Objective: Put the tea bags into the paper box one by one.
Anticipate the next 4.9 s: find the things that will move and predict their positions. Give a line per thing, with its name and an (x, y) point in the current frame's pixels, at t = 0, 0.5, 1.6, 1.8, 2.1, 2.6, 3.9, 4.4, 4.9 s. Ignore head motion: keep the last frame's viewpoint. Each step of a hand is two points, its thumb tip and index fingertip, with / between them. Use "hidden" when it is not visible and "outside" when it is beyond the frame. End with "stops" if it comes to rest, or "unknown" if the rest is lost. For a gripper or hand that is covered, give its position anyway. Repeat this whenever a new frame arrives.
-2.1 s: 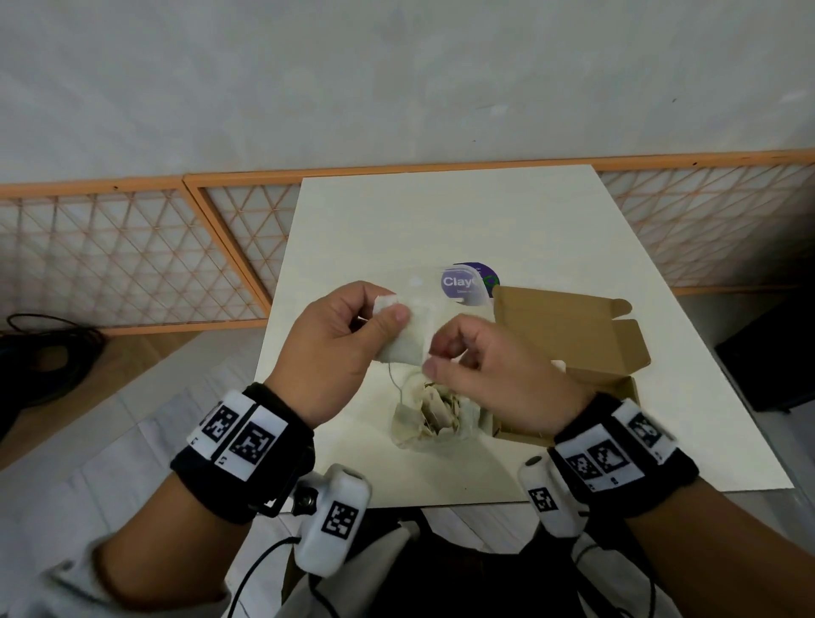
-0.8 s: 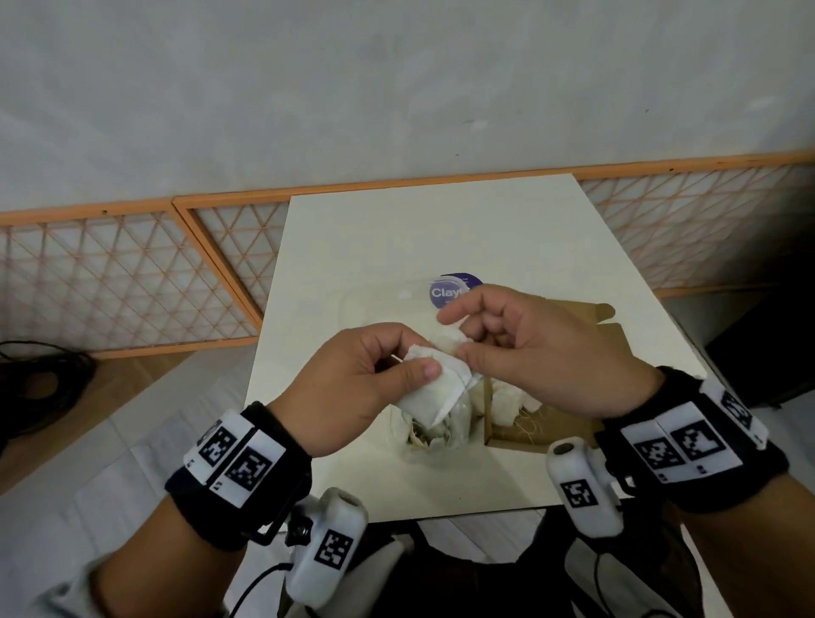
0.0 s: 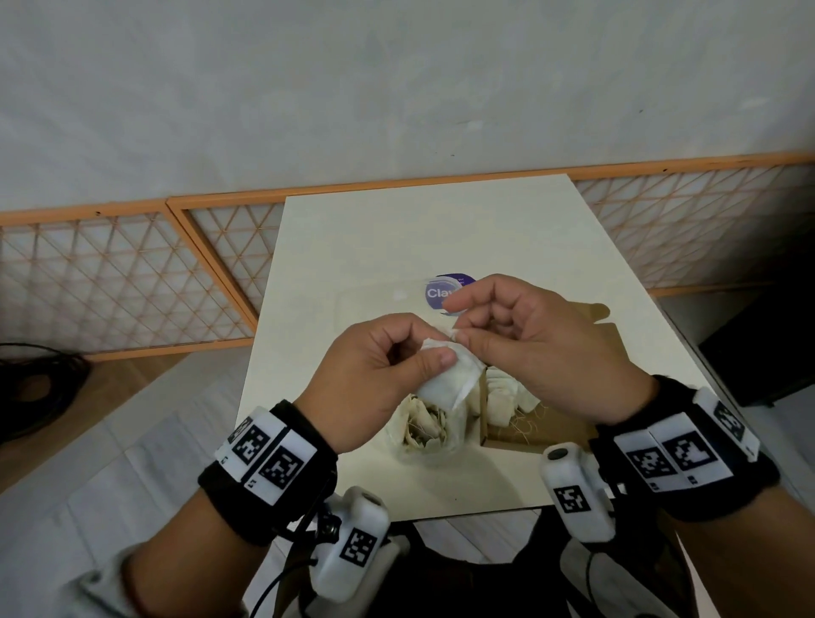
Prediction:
bunch of white tea bags: (448, 376) (464, 364) (535, 412) (520, 407) (517, 407) (516, 406) (504, 407) stops
left hand: (445, 353)/(445, 353) (460, 342)/(457, 345) (409, 399)/(407, 407) (409, 401)/(406, 409) (412, 400)/(407, 409) (414, 406)/(409, 416) (398, 423)/(402, 408) (401, 421)/(403, 408) (408, 422)/(404, 408)
right hand: (458, 336)/(449, 310) (473, 370)/(475, 368) (543, 416)/(551, 418) (543, 391)/(548, 393) (547, 395)/(558, 388) (539, 413)/(546, 429) (496, 415)/(515, 402) (505, 389)/(506, 392) (502, 428)/(537, 437)

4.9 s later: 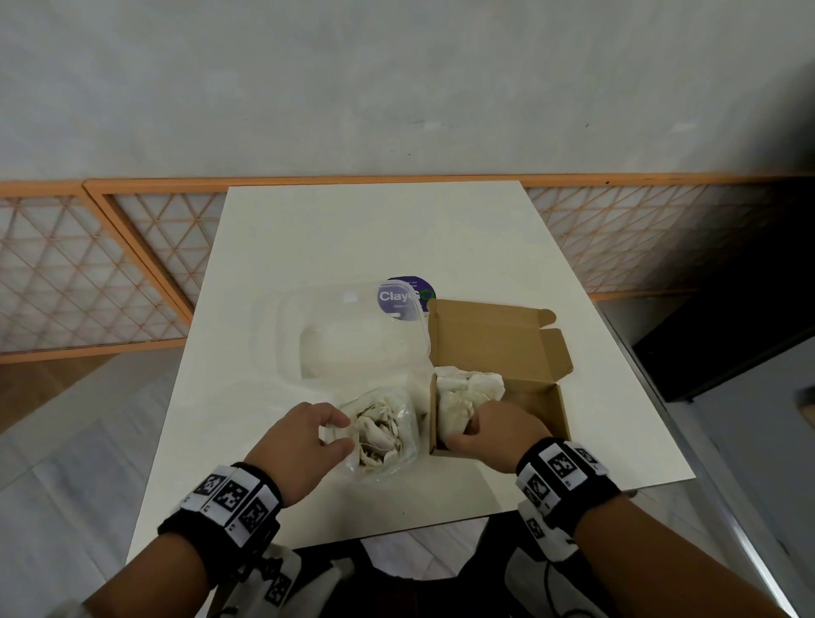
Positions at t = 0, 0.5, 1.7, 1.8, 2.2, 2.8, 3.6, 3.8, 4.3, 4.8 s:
bunch of white tea bags: hidden hidden (388, 392) (392, 385) (422, 377) (398, 379) (400, 357) (395, 375) (385, 369) (380, 369)
left hand: (353, 436)/(350, 421) (356, 436)/(351, 424) (393, 384)/(387, 383) (392, 362)/(391, 362) (390, 363)/(394, 344) (350, 316)/(368, 290) (374, 341)/(376, 349) (358, 321)/(362, 332) (385, 357)/(378, 335) (376, 354)/(371, 332)
right hand: (451, 438)/(485, 447) (456, 401)/(461, 400) (391, 393)/(382, 371) (397, 382)/(384, 359) (431, 373)/(422, 385) (412, 377)/(410, 375) (411, 355)/(416, 351) (407, 366)/(404, 364) (394, 366)/(397, 369) (389, 361)/(395, 361)

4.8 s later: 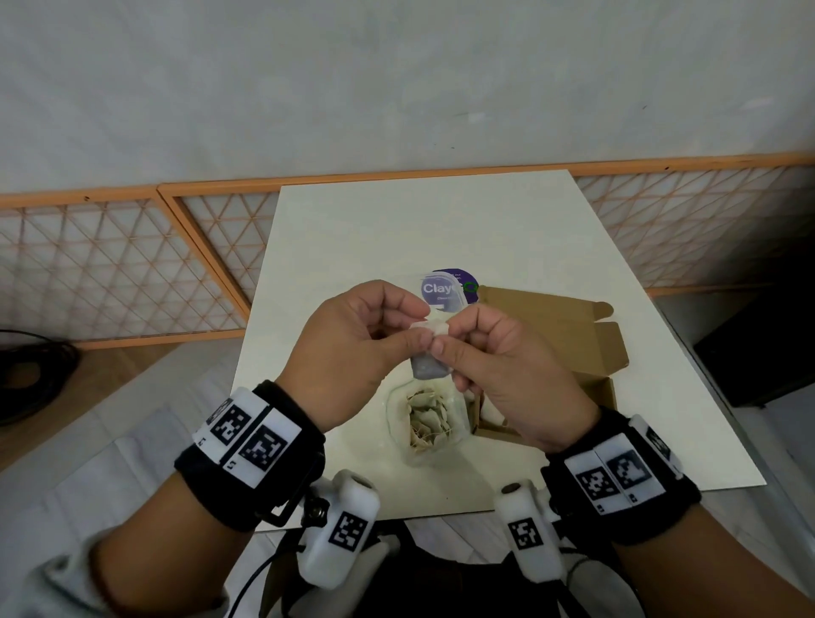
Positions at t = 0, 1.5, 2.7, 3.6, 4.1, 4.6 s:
bunch of white tea bags: (429, 353) (423, 402) (447, 399) (423, 370) (431, 331) (411, 348)
left hand: (425, 338)/(421, 317) (414, 378)/(424, 383) (429, 371)/(445, 366) (406, 347)/(413, 342) (415, 308)/(423, 295) (394, 334)/(402, 320)
right hand: (438, 345)/(444, 345) (468, 335)/(467, 320) (466, 323)/(462, 324) (479, 292)/(482, 298) (453, 333)/(456, 340) (405, 453)/(444, 452)

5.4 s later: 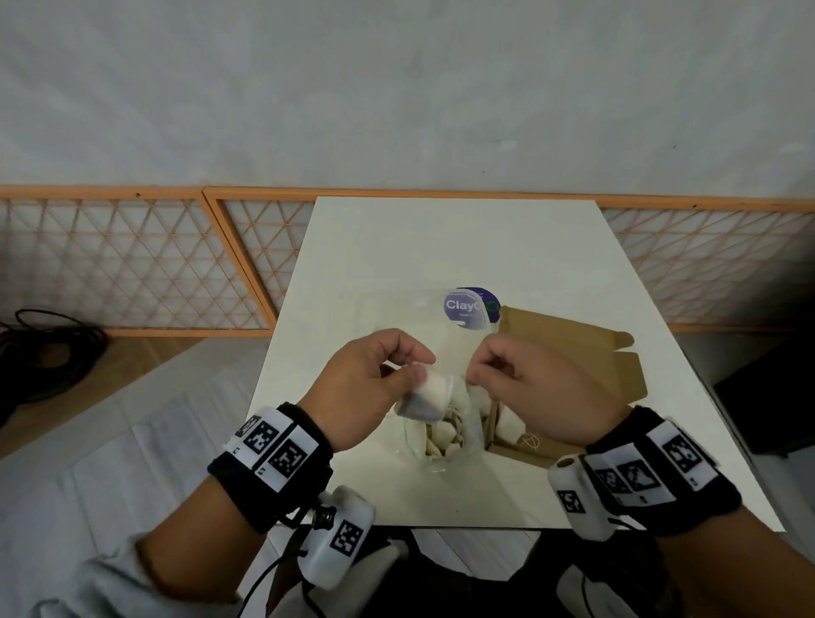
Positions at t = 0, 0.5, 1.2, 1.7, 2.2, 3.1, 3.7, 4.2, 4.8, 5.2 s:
bunch of white tea bags: (427, 394) (469, 424) (465, 407) (448, 390) (458, 396) (456, 356) (456, 354) (405, 349) (407, 389) (463, 441)
left hand: (418, 367)/(429, 362) (468, 396)/(475, 385) (469, 387)/(468, 391) (439, 373)/(452, 373) (451, 376)/(464, 375) (448, 338)/(453, 317) (452, 341)/(448, 342) (400, 333)/(392, 345) (402, 371)/(397, 382) (461, 421)/(459, 424)
right hand: (472, 367)/(472, 380) (486, 335)/(486, 349) (491, 347)/(489, 362) (483, 360)/(483, 374) (497, 337)/(492, 316) (481, 337)/(468, 355) (473, 335)/(461, 331) (450, 410)/(454, 413) (477, 406)/(482, 410) (524, 390)/(528, 395)

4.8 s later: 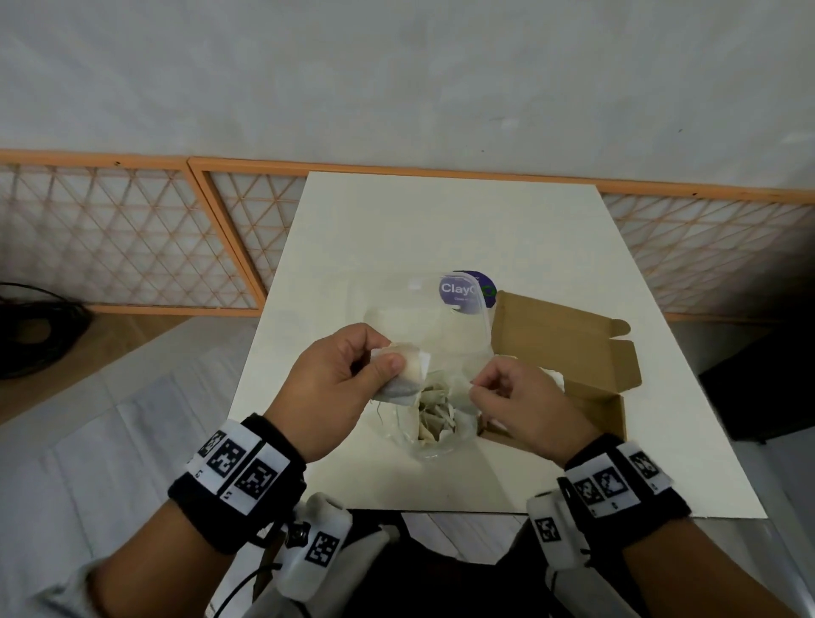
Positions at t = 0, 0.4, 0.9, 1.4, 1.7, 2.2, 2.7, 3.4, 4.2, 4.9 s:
bunch of white tea bags: (401, 375) (458, 429) (494, 404) (503, 381) (591, 338) (552, 410) (534, 401) (532, 397) (539, 395) hidden
left hand: (396, 356)/(391, 367) (456, 409)/(455, 412) (501, 386)/(485, 389) (508, 379)/(504, 340) (461, 382)/(459, 369) (412, 409)/(412, 400) (414, 412)/(408, 408) (413, 413)/(408, 411) (403, 412)/(410, 404) (395, 404)/(412, 393)
right hand: (472, 392)/(477, 396) (522, 377)/(525, 382) (528, 372)/(525, 382) (508, 396)/(510, 401) (599, 341)/(605, 350) (555, 408)/(567, 415) (539, 396)/(545, 397) (521, 411)/(547, 411) (444, 410)/(437, 397) (453, 386)/(451, 395)

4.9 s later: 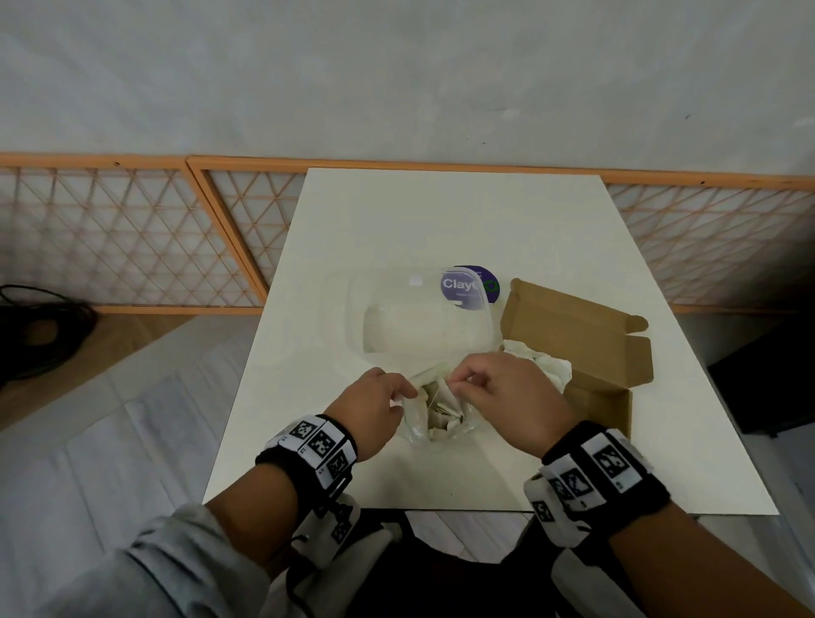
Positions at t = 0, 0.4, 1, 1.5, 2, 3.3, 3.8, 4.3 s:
bunch of white tea bags: hidden (469, 369) (462, 363) (465, 335) (441, 323) (431, 371) (455, 372) (442, 356)
left hand: (397, 403)/(413, 392) (431, 408)/(418, 367) (462, 347)/(477, 352) (469, 328)/(471, 328) (441, 306)/(440, 310) (431, 350)/(433, 356) (461, 351)/(458, 355) (440, 336)/(447, 334)
right hand: (455, 385)/(453, 394) (478, 353)/(476, 365) (491, 343)/(489, 357) (481, 332)/(480, 341) (461, 373)/(456, 378) (496, 340)/(498, 344) (482, 342)/(479, 347) (471, 344)/(466, 347)

